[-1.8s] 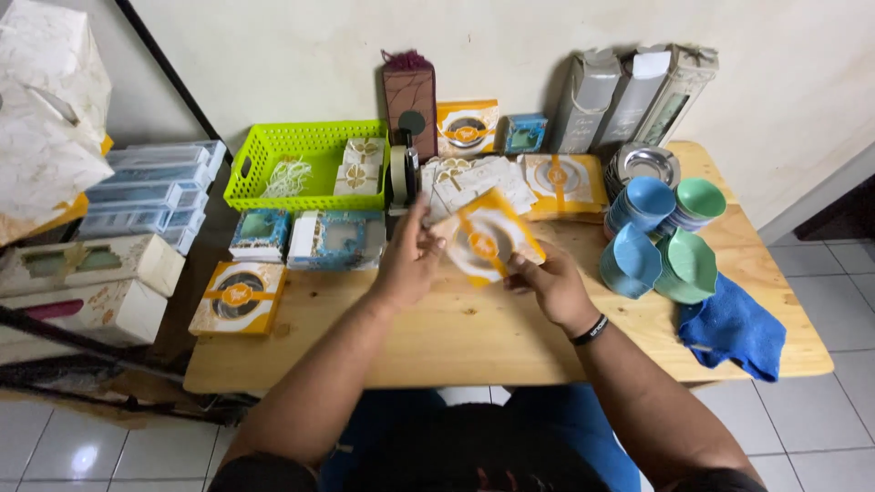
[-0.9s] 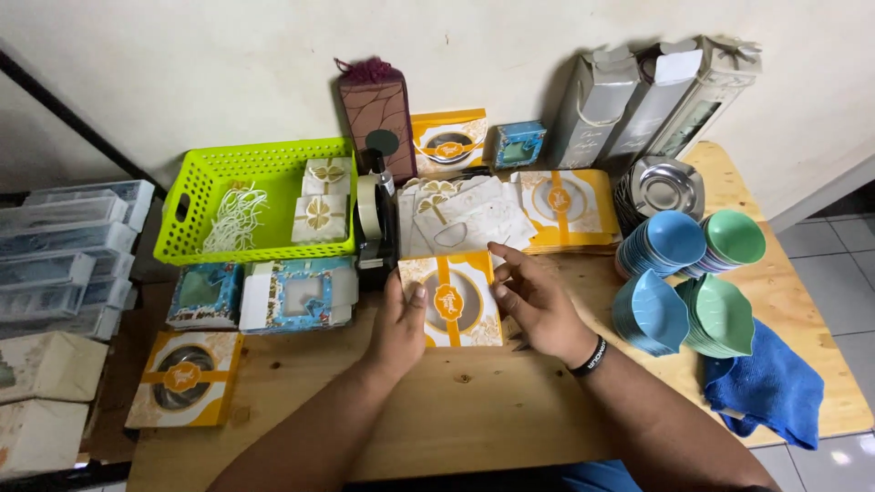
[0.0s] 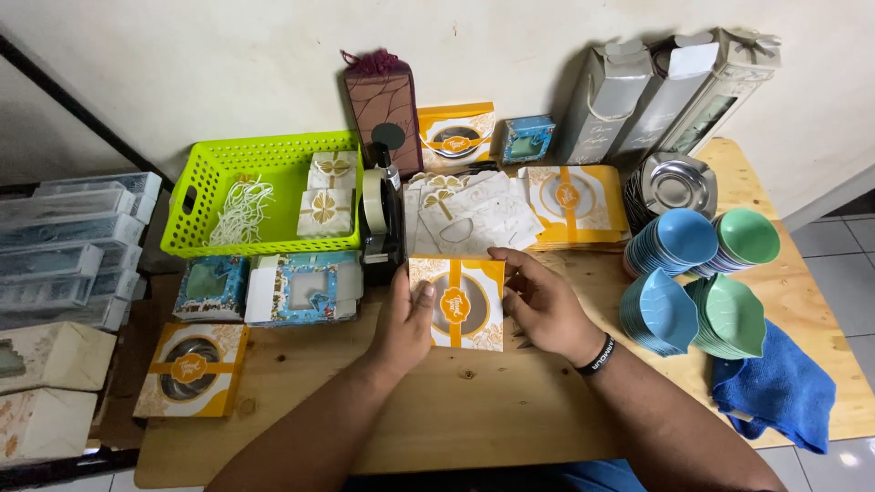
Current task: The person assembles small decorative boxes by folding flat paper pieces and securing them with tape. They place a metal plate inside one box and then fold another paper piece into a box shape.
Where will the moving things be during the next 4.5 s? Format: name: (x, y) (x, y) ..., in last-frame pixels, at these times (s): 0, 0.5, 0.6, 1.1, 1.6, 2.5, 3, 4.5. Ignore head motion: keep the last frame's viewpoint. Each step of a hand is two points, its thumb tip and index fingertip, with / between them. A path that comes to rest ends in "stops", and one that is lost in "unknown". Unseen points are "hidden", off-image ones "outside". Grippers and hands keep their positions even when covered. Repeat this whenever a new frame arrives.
orange and white window gift box: (457, 303) (454, 299) (453, 296) (447, 294) (452, 294) (481, 354) (489, 334) (481, 349)
black thread snips: (524, 346) (524, 346) (524, 346) (524, 346) (524, 346) (524, 346) (524, 346) (552, 350)
left hand: (430, 285)/(422, 256) (422, 282)/(416, 257) (419, 281)/(413, 257) (415, 275)/(410, 255) (416, 275)/(415, 258) (450, 328)/(467, 296) (445, 323)/(445, 283) (462, 352)/(461, 306)
right hand: (504, 295)/(493, 254) (511, 280)/(501, 250) (506, 282)/(506, 253) (512, 314)/(499, 305) (509, 322)/(512, 330) (516, 302)/(503, 308) (516, 290)/(526, 282) (556, 351)/(555, 325)

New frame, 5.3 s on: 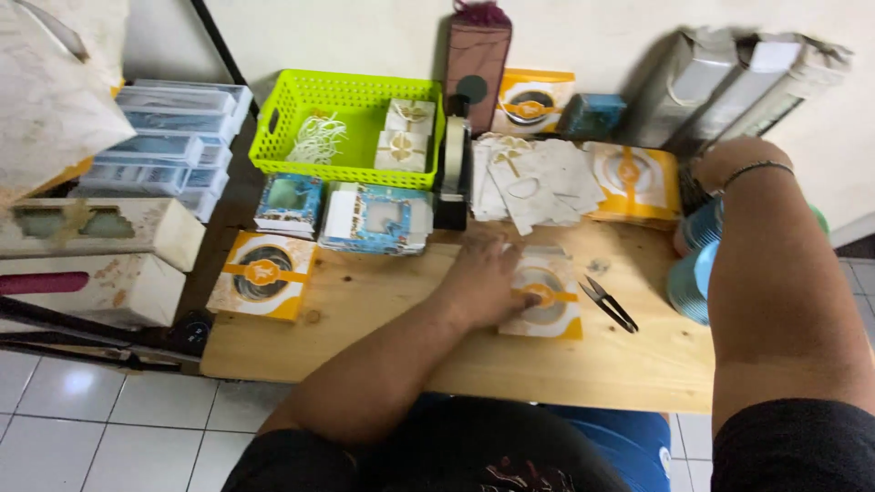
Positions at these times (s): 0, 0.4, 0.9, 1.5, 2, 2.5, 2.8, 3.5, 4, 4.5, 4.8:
orange and white window gift box: (541, 295) (541, 296) (542, 295) (548, 300) (552, 301) (554, 295) (553, 277) (542, 260) (540, 252) (545, 255) (545, 258)
small metal plate: hidden hidden (775, 85) (576, 240) (566, 235) (565, 231) (554, 280) (542, 261) (540, 256) (545, 260) (545, 267)
left hand: (542, 300)/(521, 243) (541, 295)/(525, 242) (526, 292)/(509, 244) (517, 275)/(517, 255) (524, 270)/(522, 253) (524, 268)/(530, 246) (521, 254)/(525, 237) (509, 241)/(511, 223) (506, 241)/(505, 220) (518, 246)/(522, 228) (519, 243)/(519, 234)
right hand: (694, 163)/(716, 165) (705, 174)/(710, 173) (803, 117)/(805, 119) (644, 216)/(609, 209) (594, 223)/(593, 206) (598, 221)/(589, 204) (577, 244)/(577, 207) (567, 238)/(575, 225) (566, 239)/(594, 197) (582, 240)/(578, 232) (582, 234)/(585, 239)

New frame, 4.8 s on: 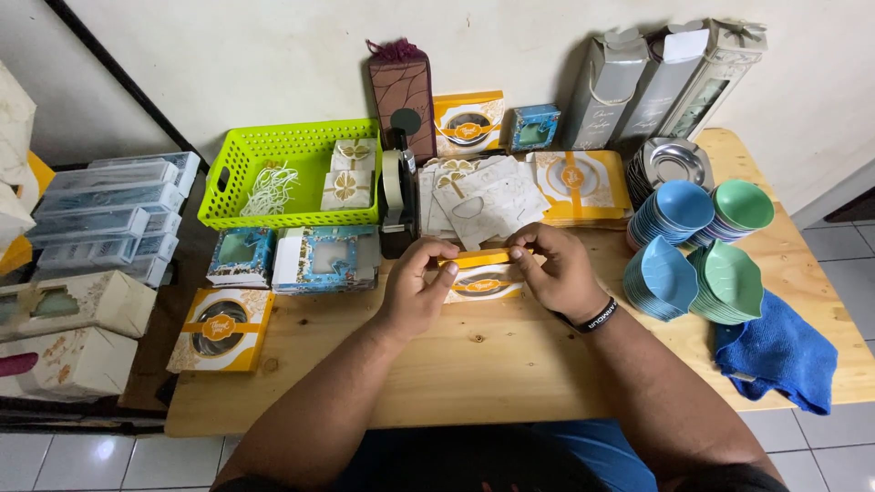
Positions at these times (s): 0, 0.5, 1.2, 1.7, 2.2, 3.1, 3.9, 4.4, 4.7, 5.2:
orange and white window gift box: (481, 276) (481, 277) (475, 279) (475, 279) (485, 276) (489, 277) (503, 243) (484, 245) (491, 228) (473, 221)
small metal plate: (481, 284) (481, 286) (475, 288) (477, 287) (487, 286) (489, 286) (506, 244) (491, 242) (494, 229) (474, 225)
left hand: (455, 264)/(454, 255) (453, 263)/(451, 258) (457, 267)/(456, 259) (459, 270)/(457, 262) (463, 275)/(459, 266) (467, 274)/(468, 264) (479, 286)/(462, 231) (483, 290)/(475, 239) (477, 281)/(468, 239) (453, 282)/(427, 237)
right hand: (512, 247)/(517, 252) (507, 253)/(512, 257) (492, 268)/(488, 255) (493, 266)/(488, 261) (510, 264)/(510, 257) (514, 274)/(513, 258) (545, 219)/(543, 212) (510, 238)/(505, 224) (532, 224)/(531, 209) (563, 206)/(550, 200)

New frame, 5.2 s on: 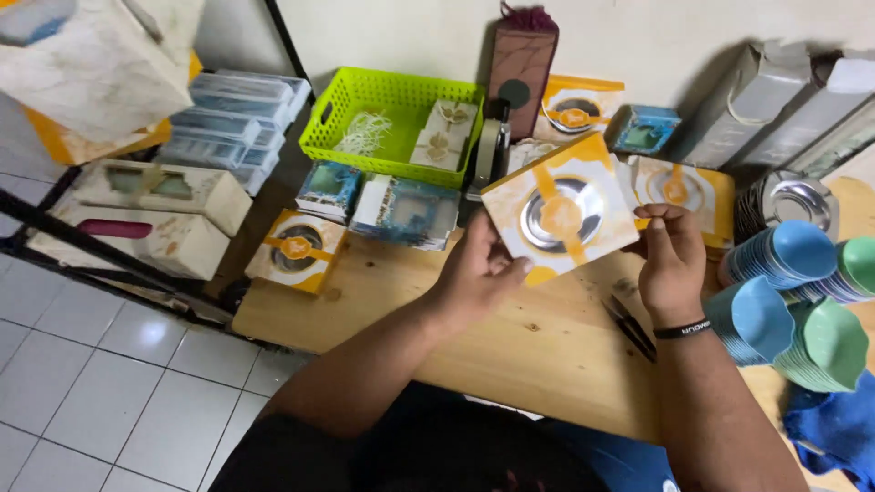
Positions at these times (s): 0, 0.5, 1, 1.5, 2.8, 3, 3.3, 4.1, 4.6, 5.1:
orange and white window gift box: (561, 210) (299, 267) (295, 262) (298, 261) (269, 283) (282, 275) (298, 255) stops
small metal plate: (561, 215) (299, 266) (294, 261) (295, 260) (266, 282) (279, 274) (295, 254) stops
left hand: (530, 263)/(514, 213) (291, 308)/(267, 287) (287, 308)/(227, 276) (324, 305)/(280, 254) (302, 328)/(240, 294) (310, 320)/(258, 285) (330, 302)/(275, 260) (323, 298)/(271, 254) (328, 305)/(264, 253) (523, 284)/(532, 258)
right hand: (662, 218)/(648, 209) (618, 228)/(618, 220) (610, 238)/(606, 228) (602, 241)/(599, 232) (598, 244)/(594, 236) (596, 242)/(592, 234) (594, 245)/(592, 236) (587, 251)/(585, 243) (596, 242)/(597, 233) (585, 254)/(583, 247)

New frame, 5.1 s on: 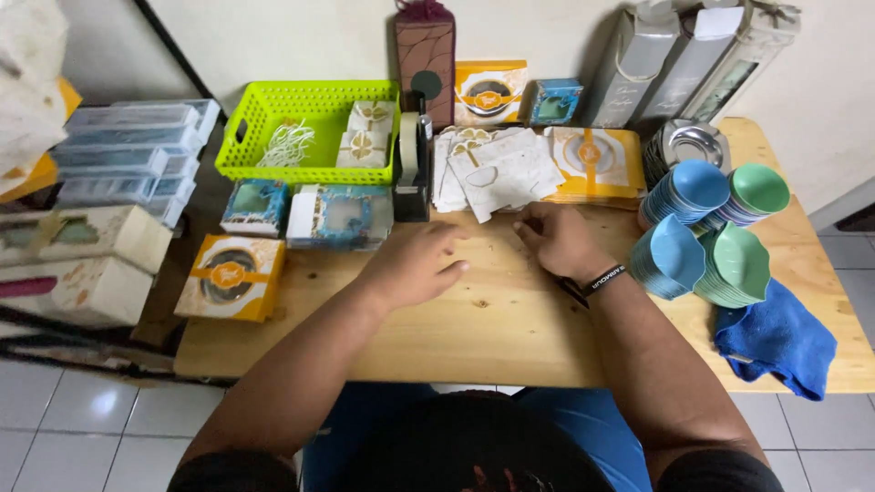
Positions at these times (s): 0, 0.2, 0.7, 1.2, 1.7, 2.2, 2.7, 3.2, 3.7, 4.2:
flat white box blank with gold bow: (500, 172) (506, 169) (503, 173) (501, 177) (514, 177) (467, 204) (458, 199) (473, 226) (485, 241) (481, 235)
flat white box blank with gold bow: hidden hidden hidden (507, 187) (549, 213) (540, 196) (511, 205) (519, 125) (540, 87) (550, 92)
left hand: (464, 266)/(468, 240) (498, 237)/(510, 191) (474, 205)/(489, 185) (468, 195)/(484, 180) (466, 189)/(458, 151) (441, 209)/(438, 200) (429, 205)/(429, 197) (442, 218)/(443, 213) (454, 225)/(456, 223) (450, 221)/(451, 217)
right hand: (518, 227)/(516, 221) (518, 226)/(518, 220) (528, 215)/(527, 209) (556, 200)/(556, 176) (567, 192)/(577, 178) (540, 195)/(538, 193) (535, 209)/(557, 183) (595, 151)/(594, 149) (575, 155)/(581, 141) (573, 155)/(584, 141)

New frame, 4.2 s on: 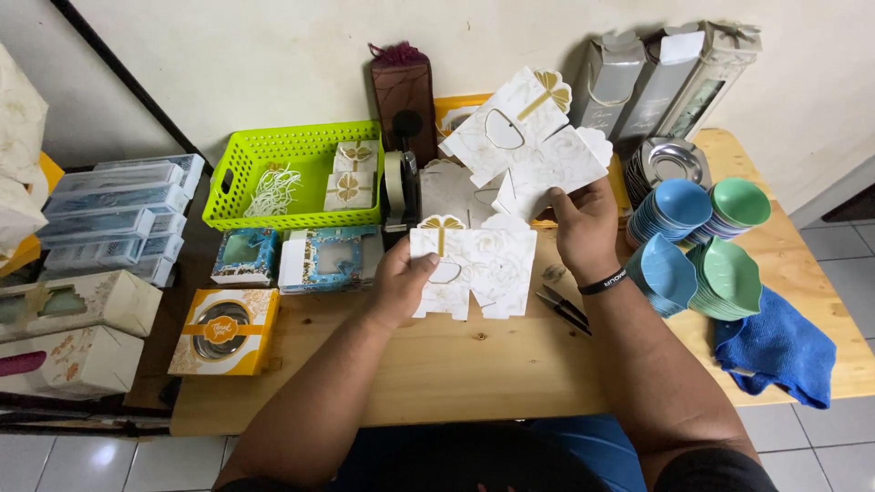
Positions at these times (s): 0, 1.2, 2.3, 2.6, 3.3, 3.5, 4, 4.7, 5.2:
flat white box blank with gold bow: (473, 268) (467, 260) (454, 246) (460, 249) (453, 225) (458, 227) (450, 230) (457, 235) (460, 230)
flat white box blank with gold bow: (526, 146) (523, 147) (452, 166) stops
left hand: (441, 257)/(441, 252) (437, 249)/(436, 250) (416, 230)/(422, 240) (405, 230)/(411, 241) (432, 240)/(436, 229) (431, 242)/(436, 232) (428, 235)/(428, 235) (411, 228)/(423, 224) (439, 242)/(439, 244)
right hand: (556, 183)/(566, 169) (564, 181)/(576, 171) (502, 231)/(500, 234) (493, 231)/(495, 235) (478, 244)/(484, 212) (504, 217)/(523, 176) (504, 224)/(507, 211) stops

